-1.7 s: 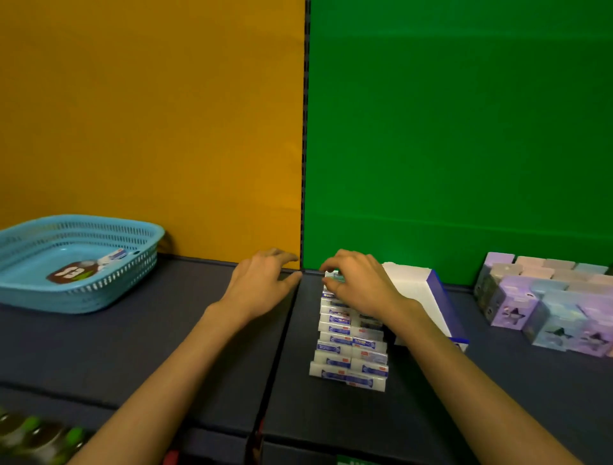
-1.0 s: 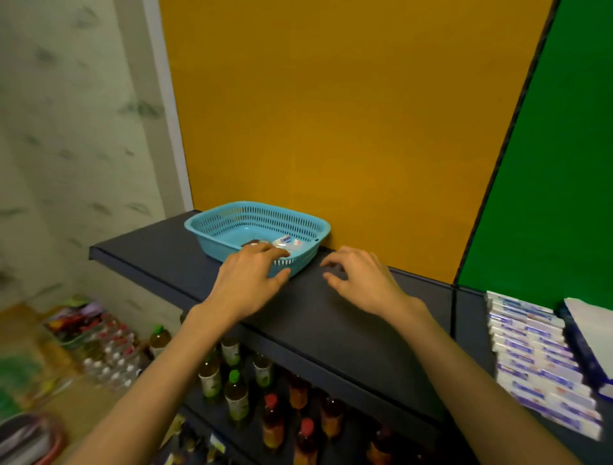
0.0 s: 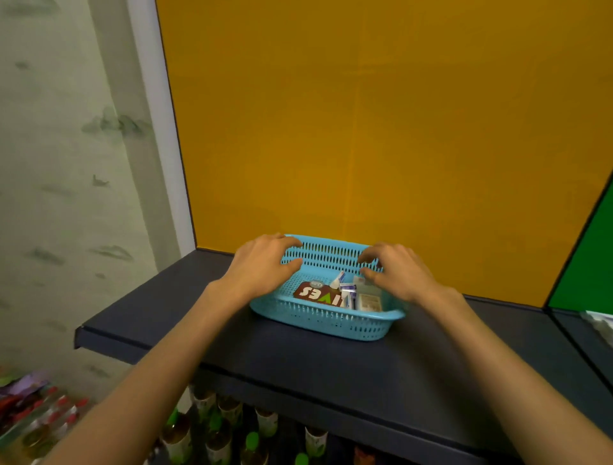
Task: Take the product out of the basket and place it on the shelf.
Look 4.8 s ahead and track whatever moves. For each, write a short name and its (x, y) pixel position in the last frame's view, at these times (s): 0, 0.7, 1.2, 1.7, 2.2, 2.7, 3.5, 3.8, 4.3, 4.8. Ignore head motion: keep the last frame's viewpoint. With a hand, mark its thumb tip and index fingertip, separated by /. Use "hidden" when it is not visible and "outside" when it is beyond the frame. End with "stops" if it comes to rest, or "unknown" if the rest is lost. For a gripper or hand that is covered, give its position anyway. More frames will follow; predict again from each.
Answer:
white glue stick: (337, 280) (334, 273) (332, 268) (301, 241) (290, 246) (344, 252) outside outside outside outside
white glue stick: hidden (363, 283) (363, 283) (362, 287) (367, 285) (395, 272) outside outside outside outside
left hand: (303, 257)/(300, 238) (344, 273)/(327, 264) (329, 271)/(320, 269) (303, 245)/(308, 240) (291, 249)/(295, 244) (345, 255)/(351, 247) outside outside outside outside
right hand: (359, 269)/(356, 257) (363, 267)/(361, 260) (363, 276)/(362, 271) (364, 282)/(361, 276) (365, 283)/(365, 280) (381, 279)/(384, 268) outside outside outside outside

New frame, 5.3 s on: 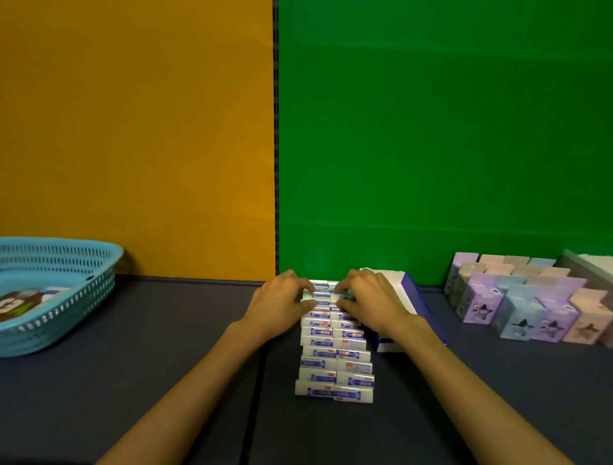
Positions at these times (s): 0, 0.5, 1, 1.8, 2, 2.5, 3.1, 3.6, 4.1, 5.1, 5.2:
white glue stick: (55, 292) (55, 292) (55, 292) (55, 292) (55, 292) (55, 292) (49, 277) outside outside (170, 369) (195, 376)
white glue stick: (45, 302) (45, 302) (45, 302) (45, 302) (45, 302) (45, 302) (45, 302) (52, 301) (23, 260) (233, 436) (271, 442)
left hand: (317, 300)/(314, 287) (232, 294)/(228, 277) outside outside outside (33, 275)/(55, 265) (44, 281)/(53, 274) outside outside (179, 382)/(189, 369) (205, 387)/(215, 372)
right hand: (337, 296)/(334, 287) (262, 291)/(258, 279) (69, 312)/(66, 297) outside (15, 271)/(21, 261) (63, 271)/(67, 266) (61, 284)/(63, 283) (68, 301)/(69, 295) (29, 275)/(41, 264) (237, 443)/(238, 422) (270, 449)/(275, 421)

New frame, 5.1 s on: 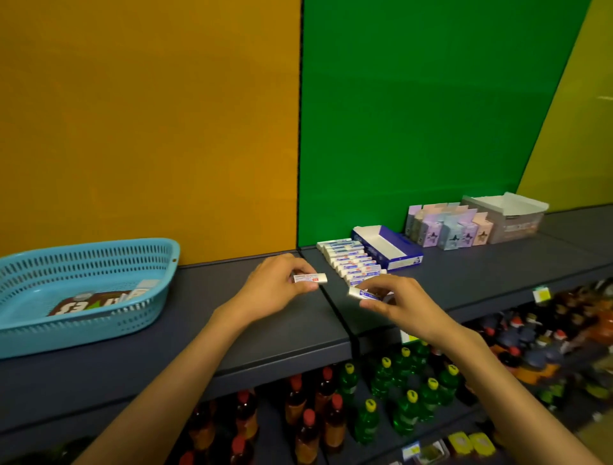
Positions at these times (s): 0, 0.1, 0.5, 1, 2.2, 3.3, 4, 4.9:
white glue stick: (309, 278) (326, 279) (342, 266) (342, 250) hidden hidden hidden hidden
white glue stick: (364, 294) (381, 295) (389, 274) (364, 246) hidden hidden hidden hidden
white glue stick: (118, 305) (118, 305) (118, 305) (118, 305) (118, 305) (118, 305) (118, 305) (105, 297)
left hand: (316, 284)/(316, 278) (331, 284)/(332, 276) (347, 269)/(343, 260) (345, 253)/(341, 246) (335, 245)/(324, 236) (62, 315)/(50, 294) (58, 280)/(66, 268) (102, 306)/(116, 297)
right hand: (361, 304)/(356, 295) (377, 302)/(372, 293) (385, 278)/(382, 270) (362, 251)/(361, 247) (348, 242)/(342, 239) (151, 278)/(146, 267) (131, 273)/(127, 260) (120, 313)/(127, 288)

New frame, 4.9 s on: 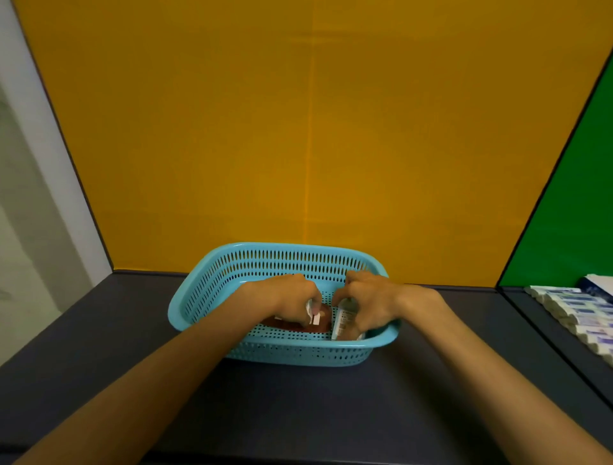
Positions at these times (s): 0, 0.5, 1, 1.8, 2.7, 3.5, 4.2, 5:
white glue stick: (310, 309) (289, 309) (274, 276) (393, 282) outside outside hidden hidden
light blue sharpener box: (346, 321) (335, 295) (324, 262) (455, 299) outside outside outside outside
left hand: (310, 321)/(318, 310) (281, 315)/(287, 310) (273, 291)/(274, 281) (392, 290)/(398, 282) outside outside outside outside
right hand: (337, 339)/(331, 303) (328, 313)/(324, 268) (325, 279)/(325, 253) (453, 297)/(458, 274) outside outside outside outside

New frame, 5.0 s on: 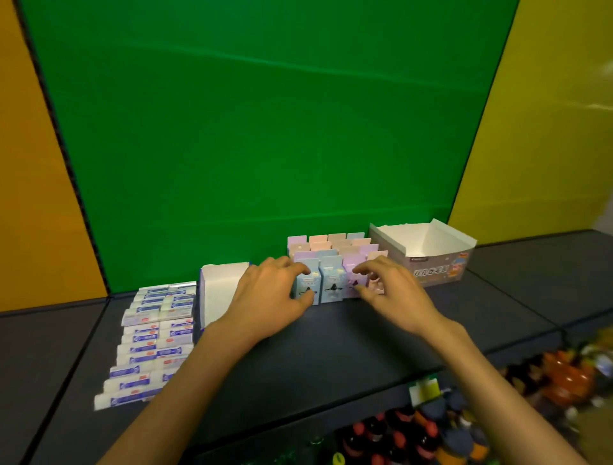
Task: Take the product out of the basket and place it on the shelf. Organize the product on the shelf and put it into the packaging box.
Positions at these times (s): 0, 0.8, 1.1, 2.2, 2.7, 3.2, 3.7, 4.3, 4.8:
purple sharpener box: (355, 276) (355, 276) (355, 276) (365, 271) (378, 211) (427, 206) (416, 237) (416, 242) (423, 239)
peach pink sharpener box: (378, 263) (378, 263) (378, 263) (383, 273) (400, 245) (437, 220) (430, 237) (431, 239) (437, 237)
left hand: (313, 286)/(309, 265) (442, 307)/(422, 286) (413, 295)/(394, 272) (371, 279)/(357, 256) (379, 210)/(365, 199) (428, 206)/(421, 188) (411, 235)/(408, 220) (405, 236)/(406, 227) (415, 232)/(409, 216)
right hand: (358, 285)/(353, 270) (475, 318)/(464, 295) (449, 296)/(439, 268) (385, 275)/(376, 250) (402, 249)/(397, 230) (439, 224)/(435, 208) (430, 236)/(427, 222) (430, 234)/(427, 224) (426, 228)/(423, 218)

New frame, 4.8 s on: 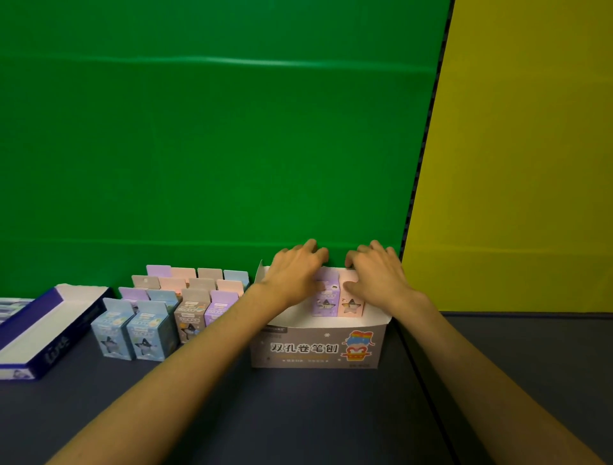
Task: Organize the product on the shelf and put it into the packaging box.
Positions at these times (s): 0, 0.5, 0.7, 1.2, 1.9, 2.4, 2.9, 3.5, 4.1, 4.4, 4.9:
light blue sharpener box: (151, 334) (151, 334) (151, 334) (136, 337) (99, 279) (207, 229) (273, 247) (277, 275) (277, 293) stops
tan brown sharpener box: (192, 316) (192, 316) (192, 316) (192, 316) (171, 316) (265, 252) (302, 274) (302, 283) (303, 292) (303, 294) (291, 297)
left hand: (323, 281)/(322, 258) (193, 310)/(190, 269) (153, 342)/(161, 286) (136, 348)/(138, 307) (105, 274)/(97, 250) (203, 229)/(196, 204) (276, 248)/(273, 225) (280, 274)/(282, 247) (274, 267)/(279, 260) (271, 276)/(273, 271) (241, 277)/(239, 253)
right hand: (344, 278)/(348, 261) (237, 279)/(240, 268) (222, 293)/(229, 274) (189, 324)/(207, 287) (172, 319)/(176, 288) (273, 256)/(277, 232) (304, 276)/(305, 254) (302, 281)/(302, 256) (303, 290)/(302, 263) (304, 291)/(305, 274) (268, 277)/(268, 265)

